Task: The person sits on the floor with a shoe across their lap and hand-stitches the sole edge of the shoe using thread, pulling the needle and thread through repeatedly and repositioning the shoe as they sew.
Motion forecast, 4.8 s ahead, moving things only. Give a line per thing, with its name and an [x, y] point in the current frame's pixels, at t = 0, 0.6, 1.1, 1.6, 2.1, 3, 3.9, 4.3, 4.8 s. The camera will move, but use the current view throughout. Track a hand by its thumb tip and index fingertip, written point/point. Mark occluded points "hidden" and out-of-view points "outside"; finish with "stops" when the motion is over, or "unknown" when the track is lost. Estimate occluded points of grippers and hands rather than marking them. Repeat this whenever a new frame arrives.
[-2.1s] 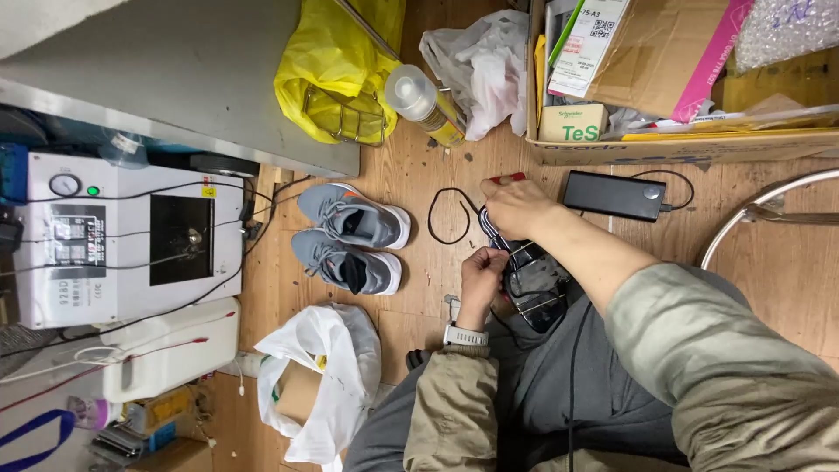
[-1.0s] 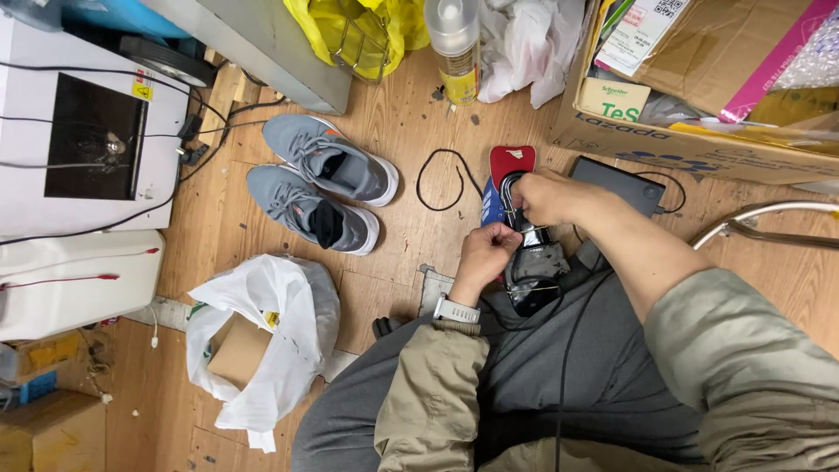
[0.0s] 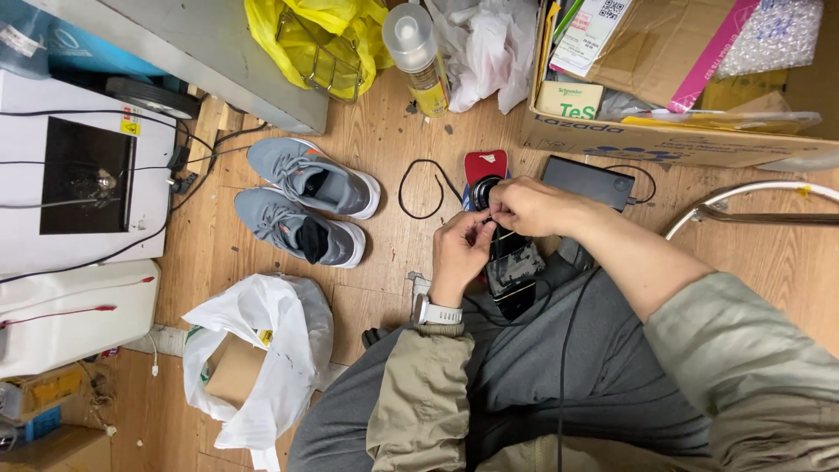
black sandal with camouflage strap: [507, 253] [506, 255] [499, 261] [498, 263] [500, 264] [487, 247] [481, 259] [479, 256] [484, 252]
black stitching cord: [442, 190] [442, 191] [447, 188] [449, 191] [452, 188] [462, 260] [446, 215] [436, 225] [432, 247]
left hand: [490, 225]/[490, 213] [488, 236]/[480, 228] [478, 231]/[477, 229] [480, 231]/[475, 225] [483, 238]/[480, 236] [454, 226]/[454, 224] [416, 247]/[419, 224] [418, 243]/[420, 241] [417, 257]/[415, 243]
right hand: [500, 216]/[504, 214] [494, 223]/[497, 224] [496, 230]/[490, 230] [497, 230]/[488, 221] [496, 240]/[488, 235] [483, 217]/[473, 184] [458, 246]/[448, 209] [453, 249]/[441, 212] [465, 244]/[454, 216]

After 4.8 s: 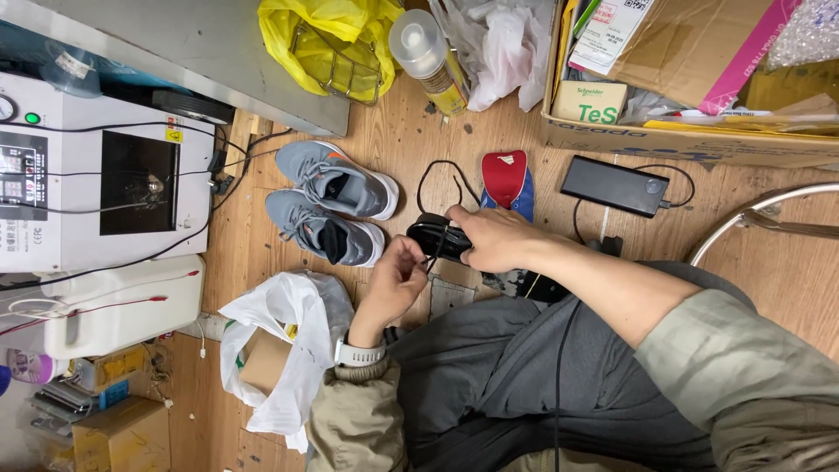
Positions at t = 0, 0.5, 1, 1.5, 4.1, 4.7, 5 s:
black sandal with camouflage strap: [485, 262] [483, 265] [482, 257] [482, 243] [477, 204] [435, 253] [430, 260]
black stitching cord: [434, 256] [429, 246] [424, 243] [411, 247] hidden [340, 289] [339, 292]
left hand: [419, 265]/[417, 252] [410, 255]/[405, 249] [399, 260]/[401, 253] [393, 279]/[393, 275] unknown
right hand: [465, 254]/[457, 224] [461, 256]/[455, 225] [460, 246]/[455, 207] [464, 239]/[453, 201] [474, 208]/[471, 160] [430, 256]/[434, 212] [430, 255]/[420, 214]

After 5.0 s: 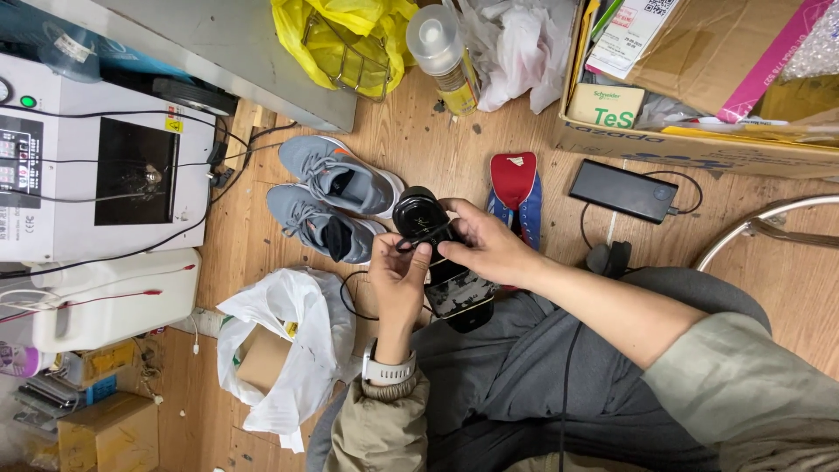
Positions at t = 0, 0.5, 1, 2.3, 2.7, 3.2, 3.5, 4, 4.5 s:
black sandal with camouflage strap: [443, 258] [441, 262] [450, 265] [454, 265] [455, 246] [452, 253] stops
left hand: [426, 245]/[410, 245] [424, 248]/[395, 244] [432, 249]/[405, 251] [417, 249]/[423, 256] [429, 260]/[449, 279] [426, 264]/[438, 283] [415, 251]/[435, 262] [418, 251]/[436, 263] [435, 259]/[449, 281]
right hand: [443, 253]/[434, 211] [446, 241]/[450, 226] [465, 233]/[478, 242] [447, 235]/[438, 206] [452, 222]/[452, 191] [450, 227]/[449, 195] [447, 239]/[443, 205] stops

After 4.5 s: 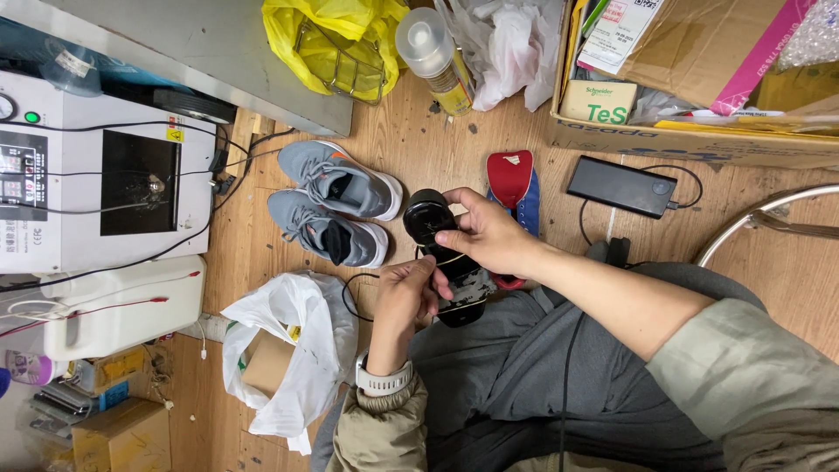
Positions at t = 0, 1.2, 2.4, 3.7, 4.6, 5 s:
black sandal with camouflage strap: [447, 258] [440, 270] [439, 270] [456, 285] [396, 275] [354, 269]
black stitching cord: [346, 288] [345, 290] [347, 287] [357, 290] [524, 191] [501, 193]
left hand: [428, 260]/[442, 281] [423, 255]/[430, 238] [426, 247]/[432, 260] [449, 254]/[431, 236] [373, 252]/[370, 244] [322, 262]/[318, 254]
right hand: [441, 237]/[439, 204] [438, 228]/[451, 190] [438, 253]/[442, 251] [455, 242]/[449, 237] [696, 61]/[698, 56] [679, 59]/[689, 63]

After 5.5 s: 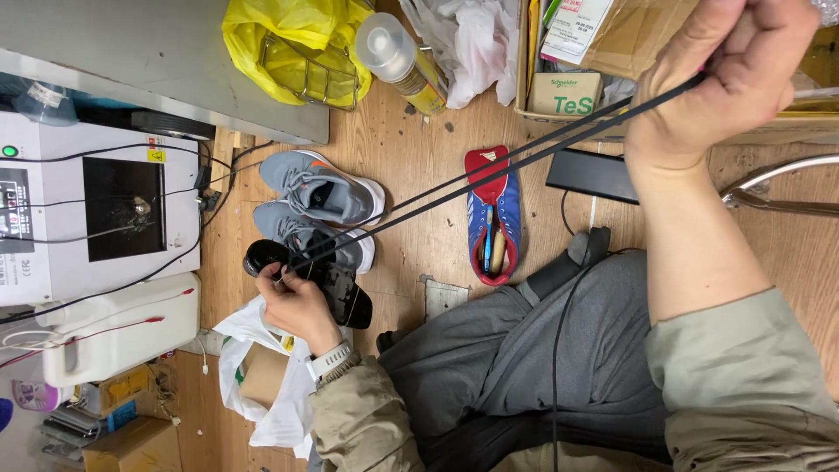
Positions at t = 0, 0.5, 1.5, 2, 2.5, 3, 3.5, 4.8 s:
black sandal with camouflage strap: [312, 283] [327, 268] [438, 263] [441, 262] [441, 258] [442, 265] [445, 268] [435, 276]
black stitching cord: [492, 174] [407, 195] [585, 149] [595, 149] [605, 148] [609, 150] [611, 150] [630, 178]
left hand: [285, 280]/[279, 270] [301, 263]/[293, 262] [413, 253]/[415, 254] [392, 257]/[411, 261] [414, 255]/[423, 265] [421, 261]/[427, 274] [422, 257]/[417, 242] [414, 255]/[419, 254]
right hand: outside [536, 178]/[495, 136] [412, 205]/[413, 198] [410, 215]/[411, 200] [405, 231]/[407, 208] [410, 220]/[412, 204] [412, 211]/[414, 203] [412, 242]/[426, 242]

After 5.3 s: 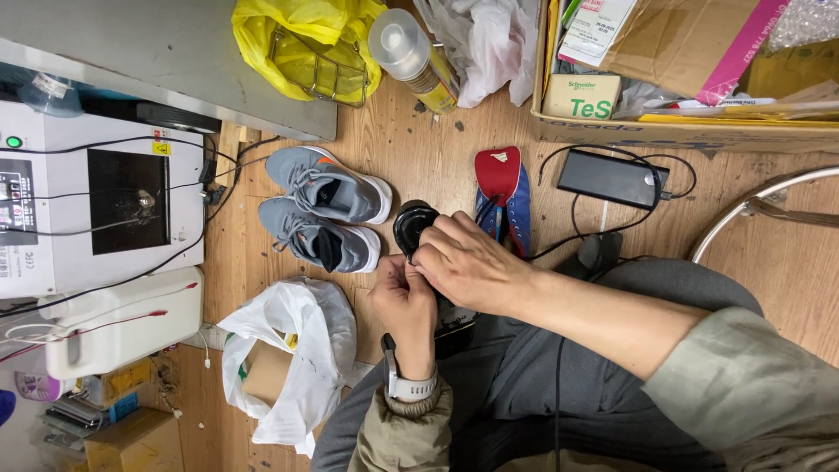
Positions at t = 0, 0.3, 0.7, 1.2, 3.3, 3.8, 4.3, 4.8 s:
black sandal with camouflage strap: [437, 279] [435, 282] [442, 283] [454, 287] [406, 274] [434, 276] [428, 273] [438, 277]
black stitching cord: [653, 187] [652, 192] [656, 190] [664, 191] [567, 206] [639, 157] stops
left hand: [411, 256]/[422, 266] [405, 258]/[418, 275] [421, 254]/[421, 278] [444, 261]/[423, 249] [379, 253]/[380, 250] [412, 260]/[415, 263] [403, 258]/[407, 261] [408, 259]/[412, 266]
right hand: [416, 266]/[433, 264] [414, 266]/[431, 268] [435, 253]/[423, 247] [440, 230]/[437, 223] [717, 171]/[741, 52] [419, 245]/[414, 217] [433, 229]/[427, 216] [419, 232]/[433, 227]

